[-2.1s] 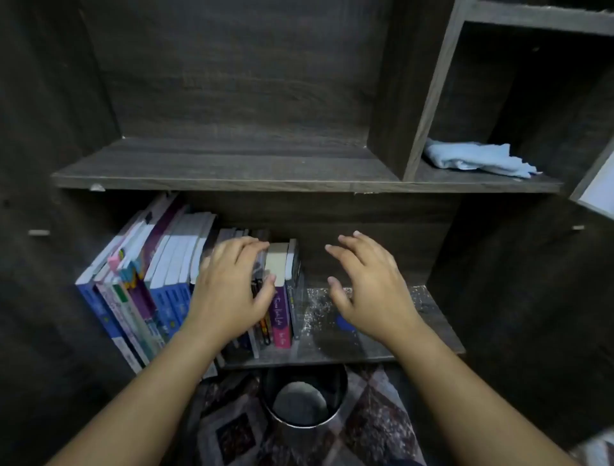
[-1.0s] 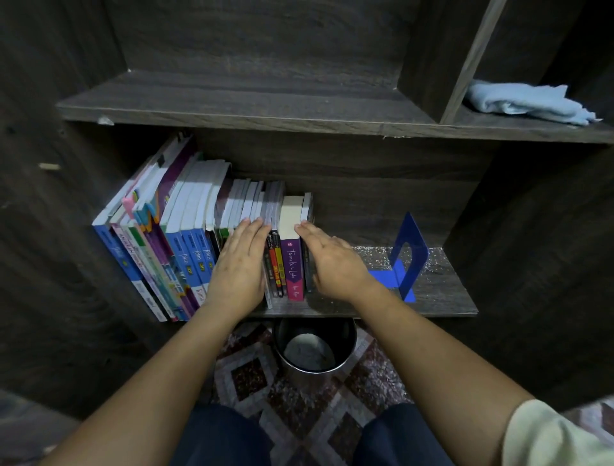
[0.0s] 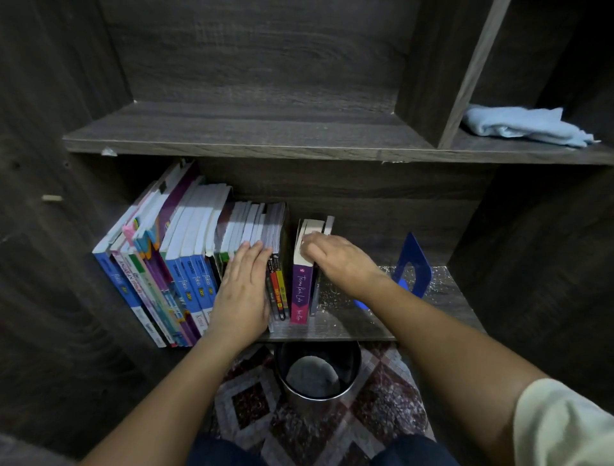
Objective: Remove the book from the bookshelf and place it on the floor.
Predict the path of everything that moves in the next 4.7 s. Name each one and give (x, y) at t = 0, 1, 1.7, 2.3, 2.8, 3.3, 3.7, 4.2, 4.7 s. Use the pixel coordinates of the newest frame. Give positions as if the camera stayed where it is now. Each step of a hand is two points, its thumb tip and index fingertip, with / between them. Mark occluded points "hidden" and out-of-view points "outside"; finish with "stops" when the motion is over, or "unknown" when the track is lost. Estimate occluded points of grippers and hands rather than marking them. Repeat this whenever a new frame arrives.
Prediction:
thick purple novel with grey economics book: (308, 272) (449, 331) outside outside outside outside outside stops
left hand: (263, 302)/(265, 248) (398, 345)/(393, 300) outside outside outside outside outside/(539, 464) (435, 374)/(436, 342) (279, 291)/(267, 252)
right hand: (322, 264)/(304, 248) (473, 367)/(503, 324) outside outside outside outside outside (514, 413)/(523, 398) (351, 293)/(346, 276)

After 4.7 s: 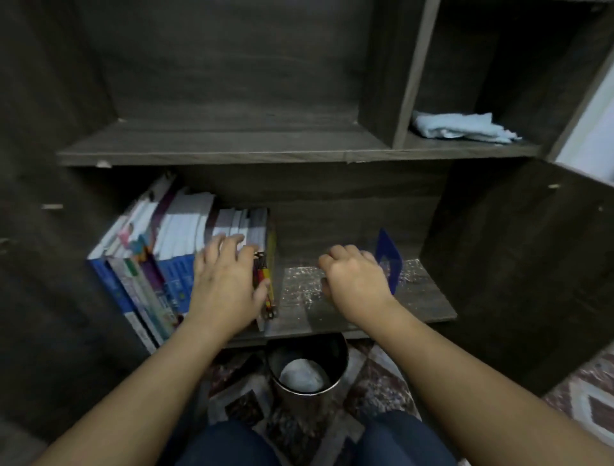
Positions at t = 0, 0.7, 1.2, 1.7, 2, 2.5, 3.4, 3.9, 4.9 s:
red and yellow books with black trim: (267, 269) (267, 269) (296, 270) (402, 304) (502, 401) outside outside outside outside
left hand: (265, 284)/(252, 249) (234, 297)/(224, 256) (262, 286)/(241, 245) (359, 312)/(357, 298) (488, 388)/(486, 374) outside outside (535, 433)/(532, 401) (216, 283)/(204, 248)
right hand: (330, 281)/(325, 266) (278, 257)/(255, 232) (329, 253)/(318, 243) (449, 332)/(457, 310) (531, 411)/(527, 398) outside outside (590, 448)/(585, 433) (292, 279)/(288, 257)

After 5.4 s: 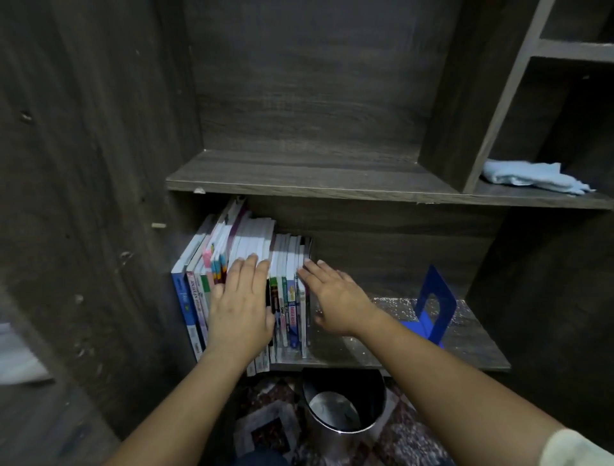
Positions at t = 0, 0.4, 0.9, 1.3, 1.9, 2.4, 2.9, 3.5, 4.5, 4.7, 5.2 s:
thin lilac and white books: (304, 293) (316, 302) (331, 290) (377, 284) (491, 366) outside outside outside outside stops
left hand: (269, 317)/(261, 265) (273, 313)/(259, 265) (318, 319)/(281, 265) (324, 309)/(336, 289) (467, 361)/(479, 340) outside outside outside (501, 411)/(493, 389) (442, 370)/(435, 344) (303, 311)/(296, 282)
right hand: (314, 312)/(300, 262) (328, 286)/(305, 268) (369, 276)/(359, 271) (418, 290)/(415, 274) (544, 383)/(545, 368) outside outside outside (567, 432)/(563, 419) (495, 383)/(490, 366) (349, 315)/(345, 297)

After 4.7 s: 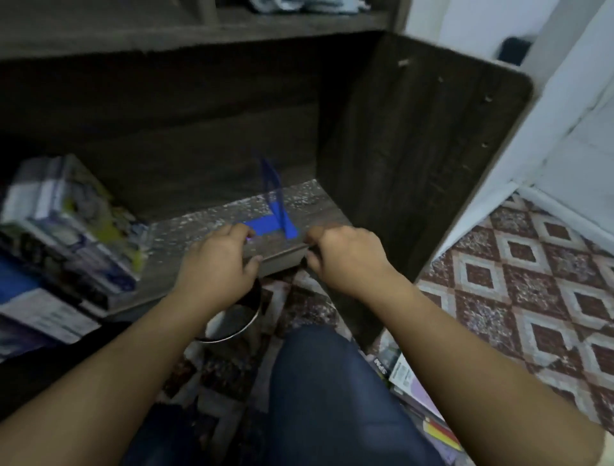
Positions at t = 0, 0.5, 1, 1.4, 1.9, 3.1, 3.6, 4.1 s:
blue-purple and yellow paperbacks: (96, 226) (96, 226) (96, 226) (117, 230) (128, 234) (424, 309) (446, 347) (433, 388)
left hand: (261, 255)/(253, 232) (47, 255)/(15, 220) (21, 279)/outside (26, 281)/outside (54, 288)/outside (408, 305)/(412, 295) (440, 332)/(438, 319) (431, 342)/(429, 324)
right hand: (305, 249)/(304, 234) (124, 237)/(121, 217) (90, 239)/(29, 193) (103, 216)/(65, 194) (134, 191)/(121, 183) (447, 318)/(437, 290) (471, 362)/(460, 341) (438, 428)/(427, 394)

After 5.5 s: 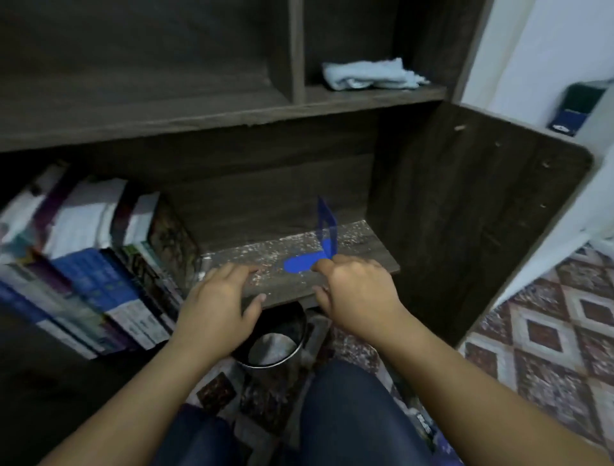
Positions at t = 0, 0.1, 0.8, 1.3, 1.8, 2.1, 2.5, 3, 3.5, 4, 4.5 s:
pink and teal study books: (168, 252) (168, 252) (168, 252) (170, 256) (175, 255) (181, 255) (186, 239) (229, 210) (299, 236) (449, 320) (517, 411)
left hand: (263, 295)/(257, 266) (224, 295)/(217, 266) (122, 295)/(86, 237) (127, 307)/(94, 242) (128, 305)/(94, 241) (129, 305)/(94, 242) (135, 299)/(91, 243) (191, 263)/(185, 227) (262, 241)/(273, 230) (427, 316)/(427, 304) (489, 401)/(495, 394)
right hand: (312, 283)/(312, 262) (279, 279)/(280, 259) (170, 272)/(138, 227) (186, 242)/(143, 225) (178, 249)/(147, 231) (190, 239)/(161, 224) (218, 214)/(209, 210) (262, 216)/(254, 192) (329, 244)/(325, 230) (461, 332)/(458, 316) (534, 419)/(511, 394)

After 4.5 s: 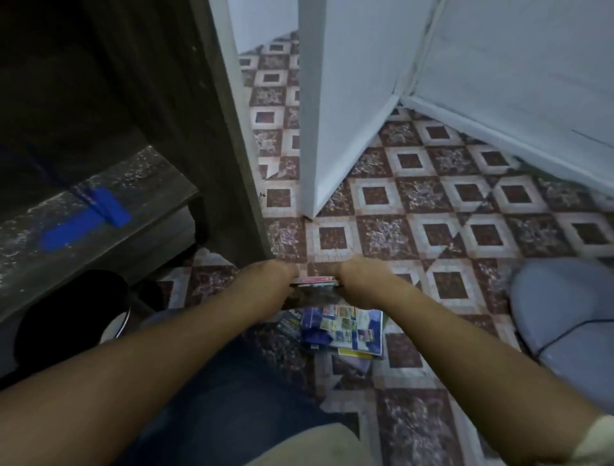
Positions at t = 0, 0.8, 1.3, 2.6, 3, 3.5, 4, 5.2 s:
pink and teal study books: (315, 284) (345, 313) (326, 318) hidden hidden hidden hidden hidden
left hand: (292, 288)/(299, 278) (305, 291)/(304, 272) (244, 271)/(242, 250) outside outside outside outside outside
right hand: (333, 282)/(318, 270) (362, 355)/(342, 333) (281, 257)/(280, 245) outside outside outside outside outside

